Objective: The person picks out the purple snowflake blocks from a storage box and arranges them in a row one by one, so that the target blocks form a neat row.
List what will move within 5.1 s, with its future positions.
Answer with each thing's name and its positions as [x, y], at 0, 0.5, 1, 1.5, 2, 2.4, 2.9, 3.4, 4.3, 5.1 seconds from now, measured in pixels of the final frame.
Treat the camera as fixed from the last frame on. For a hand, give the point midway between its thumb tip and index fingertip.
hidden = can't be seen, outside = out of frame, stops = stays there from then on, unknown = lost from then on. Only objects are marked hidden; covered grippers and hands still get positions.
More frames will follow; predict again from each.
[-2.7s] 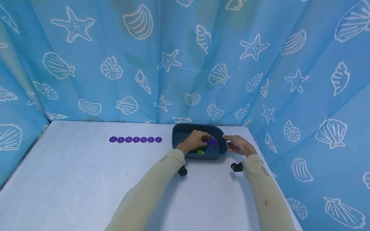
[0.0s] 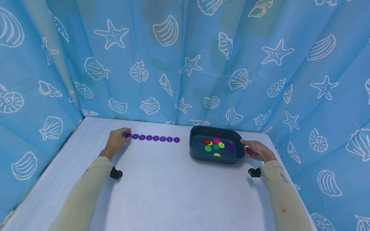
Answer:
left hand: [136, 133] [136, 134] [136, 133] [164, 123] [203, 127] [221, 136] [228, 143] [233, 148] [234, 152] [234, 153]

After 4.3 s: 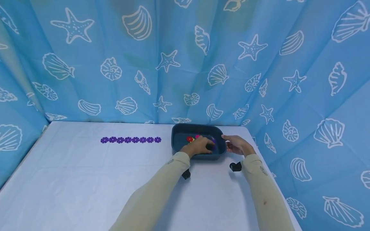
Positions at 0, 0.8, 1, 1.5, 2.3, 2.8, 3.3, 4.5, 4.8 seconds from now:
purple snowflake block: [212, 145] [211, 148] [211, 147] [211, 143] [182, 128] [149, 128] [115, 134] [95, 139] [95, 139]
left hand: [216, 148] [216, 149] [215, 149] [215, 140] [187, 126] [155, 125] [122, 131] [103, 136] [103, 136]

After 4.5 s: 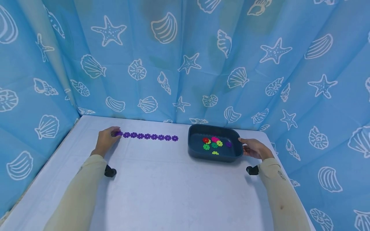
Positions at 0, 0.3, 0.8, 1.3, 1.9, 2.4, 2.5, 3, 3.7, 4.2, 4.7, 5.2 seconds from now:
purple snowflake block: [228, 144] [228, 144] [228, 144] [228, 144] [228, 144] [228, 144] [228, 144] [228, 144] [223, 152] [224, 153] [224, 152] [224, 148]
left hand: [125, 132] [126, 132] [128, 129] [166, 119] [213, 130] [229, 141] [231, 142] [233, 146] [230, 149] [230, 150] [229, 151] [229, 146]

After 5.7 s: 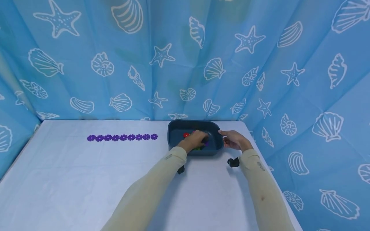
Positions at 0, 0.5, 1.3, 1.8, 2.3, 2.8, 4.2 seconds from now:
purple snowflake block: [205, 142] [205, 143] [206, 142] [192, 132] [166, 127] [128, 124] [80, 139]
left hand: [209, 142] [211, 142] [211, 139] [197, 129] [171, 123] [134, 121] [87, 136]

